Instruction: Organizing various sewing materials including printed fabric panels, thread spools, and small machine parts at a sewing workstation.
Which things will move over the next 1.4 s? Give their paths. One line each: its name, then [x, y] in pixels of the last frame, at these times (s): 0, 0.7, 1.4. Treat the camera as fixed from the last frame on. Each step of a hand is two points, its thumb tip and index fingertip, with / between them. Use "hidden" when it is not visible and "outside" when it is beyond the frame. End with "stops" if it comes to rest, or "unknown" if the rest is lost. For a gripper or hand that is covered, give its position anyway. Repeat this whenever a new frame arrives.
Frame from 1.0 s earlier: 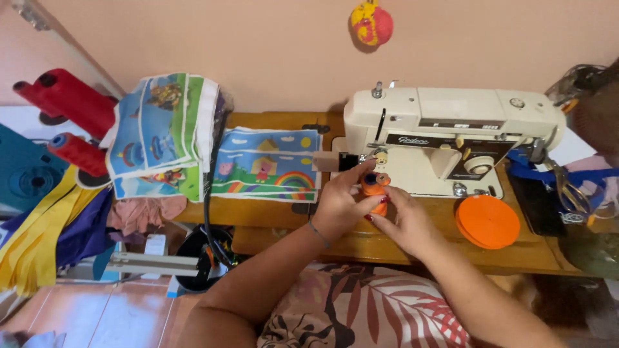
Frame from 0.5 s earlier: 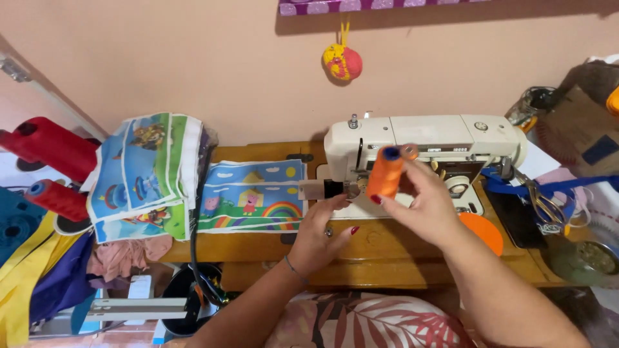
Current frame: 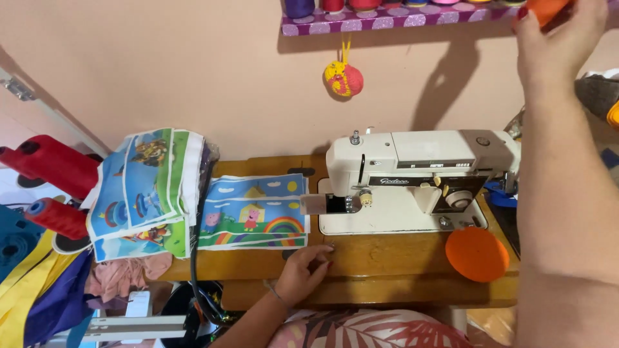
orange thread spool with bobbin: [546, 10] outside outside
right hand: [528, 12]/[550, 5] outside outside

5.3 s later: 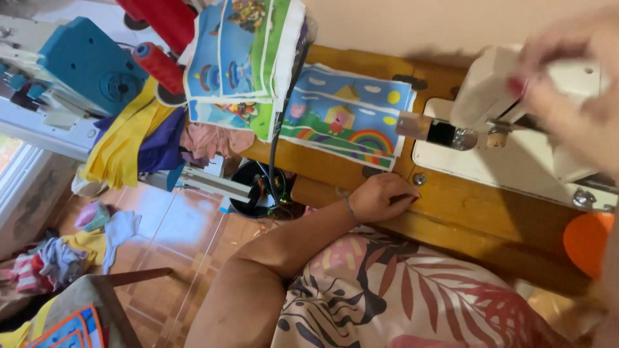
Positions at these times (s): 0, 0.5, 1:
left hand: [412, 199]/[419, 194] [407, 154]/[408, 123] [410, 163]/[409, 131]
right hand: [526, 81]/[527, 56] [505, 231]/[507, 219] [504, 232]/[503, 218]

